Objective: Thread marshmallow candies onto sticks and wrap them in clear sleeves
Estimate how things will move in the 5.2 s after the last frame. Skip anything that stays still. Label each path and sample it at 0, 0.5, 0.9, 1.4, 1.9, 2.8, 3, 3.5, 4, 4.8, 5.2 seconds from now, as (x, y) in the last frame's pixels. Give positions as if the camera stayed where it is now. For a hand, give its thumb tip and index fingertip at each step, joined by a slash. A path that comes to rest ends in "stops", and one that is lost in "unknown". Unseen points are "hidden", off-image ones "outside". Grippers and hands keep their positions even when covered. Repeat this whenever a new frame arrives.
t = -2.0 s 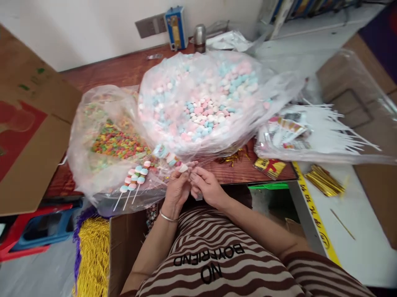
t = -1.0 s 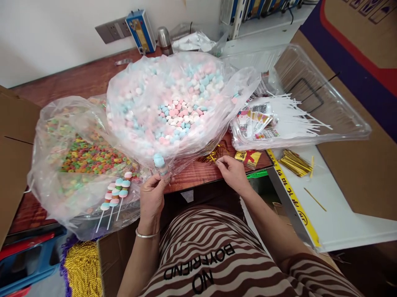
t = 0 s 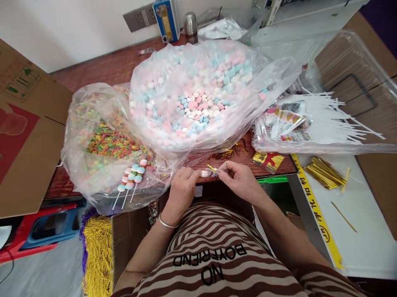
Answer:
marshmallow skewer in clear sleeve: (208, 173) (212, 173) (221, 183) (229, 184) (229, 181) (233, 184) (233, 184) (197, 158) (194, 152) (204, 156) (204, 157)
gold twist tie: (212, 168) (213, 175) (217, 188) (215, 171) (214, 168) (215, 169) (216, 168) hidden hidden (193, 167) (193, 167)
left hand: (197, 175)/(202, 172) (197, 177)/(208, 172) (206, 186)/(217, 180) (208, 186)/(221, 183) (206, 182)/(216, 181) (208, 184)/(219, 182) (207, 183)/(218, 182) (198, 171)/(196, 174) (195, 167)/(193, 171) (191, 172)/(189, 164) (191, 172)/(192, 164)
right hand: (217, 170)/(222, 177) (218, 166)/(219, 173) (207, 174)/(211, 178) (216, 161)/(221, 168) (225, 156)/(225, 156) (218, 163)/(221, 168) (218, 161)/(223, 167) (231, 157)/(223, 149) (218, 171)/(218, 178) (196, 168)/(201, 177) (195, 168)/(202, 178)

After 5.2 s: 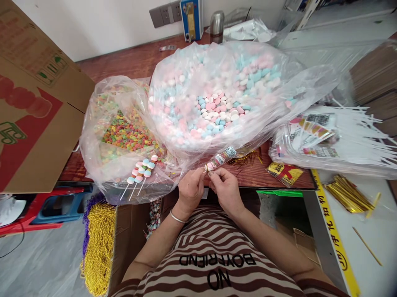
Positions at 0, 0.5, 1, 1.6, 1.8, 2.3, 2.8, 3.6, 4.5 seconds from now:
marshmallow skewer in clear sleeve: (219, 160) (219, 160) (211, 155) (200, 150) (203, 152) (205, 154) (206, 152) (211, 172) (192, 169)
gold twist tie: (206, 169) (201, 166) (208, 171) (202, 169) (202, 169) (203, 170) (205, 169) (215, 180) (203, 187)
left hand: (203, 174)/(206, 166) (202, 174)/(207, 167) (209, 170)/(208, 173) (202, 166)/(202, 169) (202, 167)/(205, 170) (203, 168)/(204, 174) (206, 168)/(205, 169) (216, 199)/(217, 204) (202, 167)/(210, 159)
right hand: (208, 171)/(213, 181) (207, 171)/(210, 179) (212, 170)/(212, 175) (207, 170)/(206, 172) (203, 170)/(204, 174) (204, 169)/(207, 174) (208, 172)/(206, 168) (216, 181)/(218, 186) (207, 187)/(209, 195)

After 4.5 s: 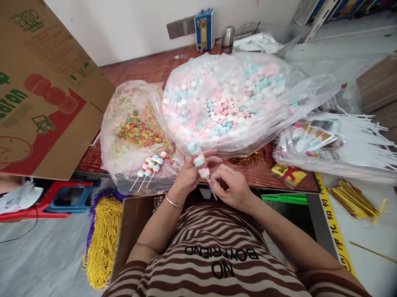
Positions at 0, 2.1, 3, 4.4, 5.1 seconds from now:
pink and blue marshmallow skewer: (145, 167) (145, 167) (145, 167) (145, 167) (155, 160)
clear printed candy sleeve: hidden hidden (197, 170) (157, 178) (110, 202)
left hand: (210, 160)/(216, 155) (204, 192)/(210, 185) (198, 166)/(189, 163) (133, 174)/(143, 182) (91, 203)/(105, 207)

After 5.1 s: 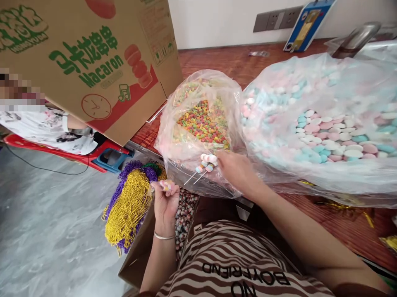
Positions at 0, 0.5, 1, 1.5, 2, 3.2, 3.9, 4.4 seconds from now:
pink and blue marshmallow skewer: (211, 158) (233, 175) (251, 189) (260, 191) (254, 195) (259, 191) (254, 188) (249, 176)
clear printed candy sleeve: (165, 186) (197, 176) (215, 178) (217, 180) (223, 181) (243, 171) (246, 175) (246, 167)
left hand: (151, 181)/(159, 190) (182, 168)/(188, 179) (205, 166)/(209, 180) (222, 171)/(213, 175) (233, 173)/(223, 173) (262, 170)/(260, 171) (251, 156)/(255, 160) (257, 157)/(251, 156)
right hand: (210, 162)/(209, 162) (268, 194)/(257, 188) (297, 216)/(282, 210) (307, 220)/(299, 216) (295, 219)/(290, 226) (274, 205)/(267, 216) (272, 208)/(264, 209) (271, 206)/(262, 202)

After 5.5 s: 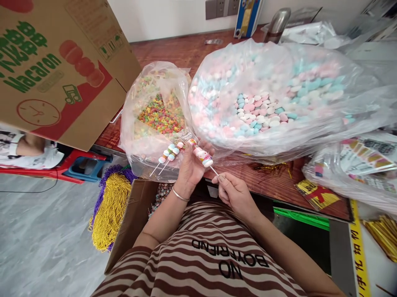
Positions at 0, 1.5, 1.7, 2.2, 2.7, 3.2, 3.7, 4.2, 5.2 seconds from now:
pink and blue marshmallow skewer: (200, 154) (203, 159) (201, 157) (200, 159) (203, 154) (205, 150) (214, 147) (216, 147) (204, 146)
clear printed candy sleeve: (194, 146) (199, 154) (196, 153) (197, 157) (201, 152) (204, 149) (213, 146) (216, 145) (204, 146)
left hand: (190, 140)/(200, 141) (195, 141)/(204, 148) (198, 142)/(204, 147) (188, 139)/(195, 143) (220, 160)/(219, 153) (225, 163)/(222, 157) (216, 166)/(213, 161) (222, 175)/(221, 174) (221, 158)/(225, 160)
right hand: (217, 176)/(213, 183) (219, 173)/(217, 182) (219, 170)/(215, 179) (221, 179)/(218, 177) (223, 173)/(219, 174) (221, 172)/(217, 173) (224, 172)/(219, 171) (224, 171)/(220, 174) (221, 173)/(217, 171)

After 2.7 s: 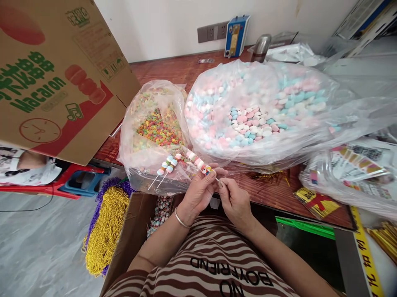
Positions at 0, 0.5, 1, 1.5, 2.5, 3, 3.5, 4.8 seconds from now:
pink and blue marshmallow skewer: (200, 165) (202, 161) (211, 158) (213, 158) (201, 158) (211, 158) (203, 161) (225, 171)
clear printed candy sleeve: (198, 163) (201, 160) (210, 157) (212, 156) (201, 158) (210, 156) (201, 159) (225, 170)
left hand: (216, 171)/(216, 164) (222, 175)/(219, 168) (214, 176)/(210, 172) (220, 186)/(219, 185) (218, 170)/(222, 171) (218, 171)/(223, 167) (219, 174)/(218, 172) (220, 181)/(220, 182)
right hand: (221, 184)/(217, 185) (219, 183)/(215, 184) (222, 183)/(217, 182) (222, 182)/(218, 185) (219, 184)/(215, 182) (223, 183)/(217, 172) (216, 179)/(216, 188) (275, 186)/(272, 190)

